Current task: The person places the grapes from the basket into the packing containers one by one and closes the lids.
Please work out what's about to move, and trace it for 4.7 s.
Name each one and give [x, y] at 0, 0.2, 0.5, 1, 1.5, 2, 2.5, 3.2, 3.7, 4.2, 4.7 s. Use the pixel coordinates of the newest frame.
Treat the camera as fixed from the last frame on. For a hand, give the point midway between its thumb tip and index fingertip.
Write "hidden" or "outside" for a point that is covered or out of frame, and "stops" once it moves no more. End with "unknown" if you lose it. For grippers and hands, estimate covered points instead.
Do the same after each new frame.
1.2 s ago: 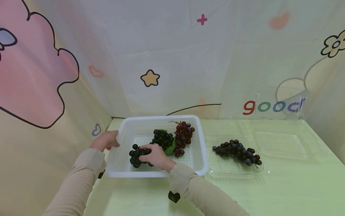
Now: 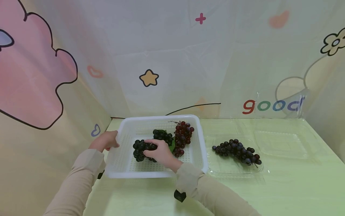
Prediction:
dark green grape bunch: [146, 150] [147, 148] [150, 146] [156, 141] [161, 135] [167, 130] [175, 124] [191, 116] [202, 115] [212, 117] [218, 124]
right hand: [147, 143] [150, 141] [152, 139] [158, 133] [163, 129] [169, 123] [177, 118] [194, 110] [203, 109] [212, 111] [217, 117]

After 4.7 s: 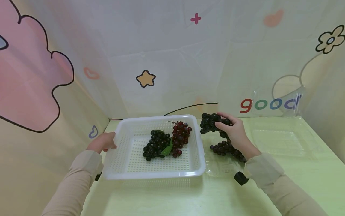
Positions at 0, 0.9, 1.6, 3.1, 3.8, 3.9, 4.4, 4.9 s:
dark green grape bunch: [215, 124] [218, 137] [217, 142] [217, 151] [217, 155] stops
right hand: [214, 117] [216, 128] [214, 134] [211, 146] [212, 153] [213, 154] [216, 157] [218, 157]

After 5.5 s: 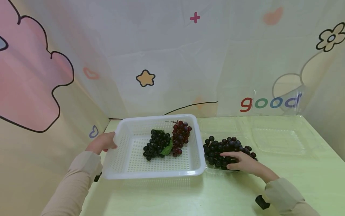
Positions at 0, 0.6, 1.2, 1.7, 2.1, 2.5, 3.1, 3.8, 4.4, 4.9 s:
white plastic basket: [154, 147] [154, 147] [154, 147] [154, 147] [154, 147] [152, 144] [150, 140] stops
left hand: [123, 141] [140, 132] [179, 157] [183, 168] [182, 168] [180, 164] [178, 159] [180, 157] [200, 166] [209, 174]
right hand: [221, 156] [225, 151] [231, 144] [232, 148] stops

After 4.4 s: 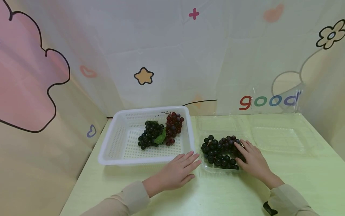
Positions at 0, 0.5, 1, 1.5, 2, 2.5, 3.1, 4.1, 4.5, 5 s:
left hand: [198, 165] [207, 173] stops
right hand: [233, 148] [233, 148] [233, 147] [234, 143] [235, 132] [232, 129] [232, 129] [235, 128] [235, 128] [238, 126]

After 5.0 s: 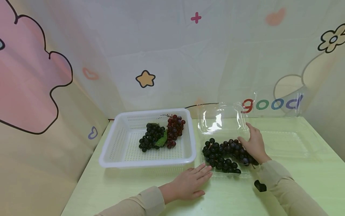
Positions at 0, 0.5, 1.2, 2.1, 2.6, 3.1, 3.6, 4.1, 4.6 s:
right hand: [240, 129] [246, 126] [246, 127] [255, 130] [257, 137] [259, 146] [258, 154] stops

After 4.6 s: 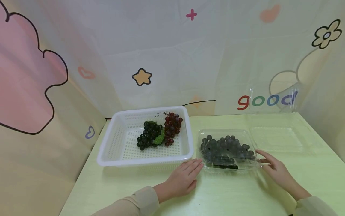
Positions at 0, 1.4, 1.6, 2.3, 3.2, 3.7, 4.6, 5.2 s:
left hand: [200, 168] [200, 168] [200, 166] [199, 162] [201, 156] [202, 161] stops

